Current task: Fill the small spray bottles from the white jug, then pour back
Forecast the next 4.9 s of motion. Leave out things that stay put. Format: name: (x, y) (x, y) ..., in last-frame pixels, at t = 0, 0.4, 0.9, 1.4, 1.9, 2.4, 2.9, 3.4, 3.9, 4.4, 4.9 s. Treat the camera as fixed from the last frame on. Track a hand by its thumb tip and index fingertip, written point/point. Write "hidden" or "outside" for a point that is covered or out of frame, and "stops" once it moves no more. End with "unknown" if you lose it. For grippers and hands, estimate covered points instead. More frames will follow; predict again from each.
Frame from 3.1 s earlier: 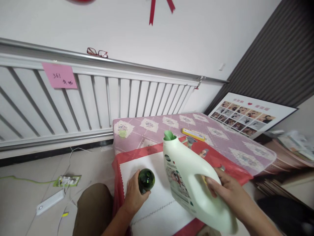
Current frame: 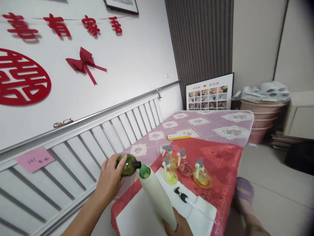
left hand: (120, 171)/(127, 156) (119, 170)/(127, 156) (118, 169)/(127, 156) (117, 168)/(127, 156) (117, 167)/(128, 156) stops

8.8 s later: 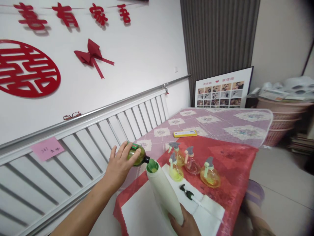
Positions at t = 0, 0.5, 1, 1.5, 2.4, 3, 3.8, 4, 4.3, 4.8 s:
left hand: (126, 158)/(138, 151) (127, 158)/(138, 151) (127, 158)/(138, 151) (127, 158)/(139, 151) (127, 158)/(139, 151) (128, 157)/(140, 151) (130, 156)/(142, 150) stops

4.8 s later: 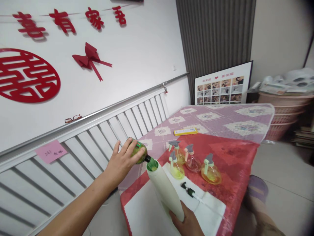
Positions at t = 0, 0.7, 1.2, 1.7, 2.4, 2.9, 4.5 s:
dark green bottle: (138, 151) (140, 149) (141, 147) (143, 146) (131, 164) (130, 192) hidden
left hand: (131, 154)/(143, 149) (134, 153)/(145, 149) (140, 155)/(149, 151) (146, 155)/(153, 152) (129, 174)/(125, 156) (123, 207)/(123, 182) unknown
right hand: (171, 209)/(168, 203) (171, 210)/(168, 202) (171, 209)/(168, 200) (171, 207)/(169, 198) (171, 210)/(170, 199) (169, 207)/(171, 198) (170, 207)/(173, 199)

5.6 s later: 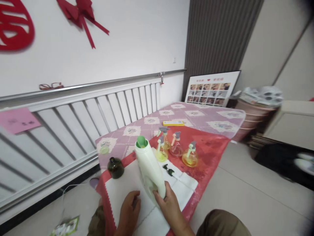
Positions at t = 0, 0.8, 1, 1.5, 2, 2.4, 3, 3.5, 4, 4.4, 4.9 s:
dark green bottle: (116, 168) (116, 168) (116, 168) (115, 164) (118, 174) (128, 206) (137, 218) (142, 227) stops
black pump head with tube: (169, 170) (169, 171) (170, 168) (181, 159) (175, 171) (152, 173) (143, 198) (147, 204) (145, 203) (141, 207) (139, 209)
left hand: (138, 200)/(139, 193) (134, 197)/(135, 192) (126, 190)/(126, 186) (118, 166)/(106, 160) (120, 181)/(108, 169) (129, 223)/(116, 197) outside/(128, 201) outside/(130, 207) outside/(129, 207) outside/(129, 206) outside/(131, 206)
right hand: (154, 190)/(156, 184) (172, 171)/(171, 166) (169, 172)/(168, 169) (174, 161)/(176, 160) (173, 174)/(172, 168) (144, 179)/(149, 171) (138, 212)/(137, 194) (139, 220)/(138, 200) (136, 218)/(136, 200) (128, 223)/(132, 205) (128, 219)/(131, 205)

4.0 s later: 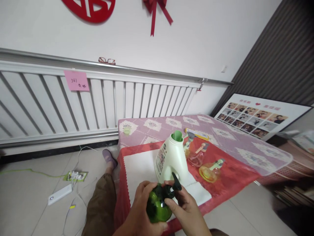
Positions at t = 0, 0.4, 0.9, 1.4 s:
black pump head with tube: (172, 188) (165, 189) (165, 190) (163, 188)
left hand: (159, 221)/(156, 184) (156, 215)/(156, 184) (155, 217)/(155, 184) (157, 214)/(155, 181)
right hand: (165, 195)/(165, 182) (156, 195)/(159, 184) (158, 192)/(160, 184) (158, 189)/(158, 182)

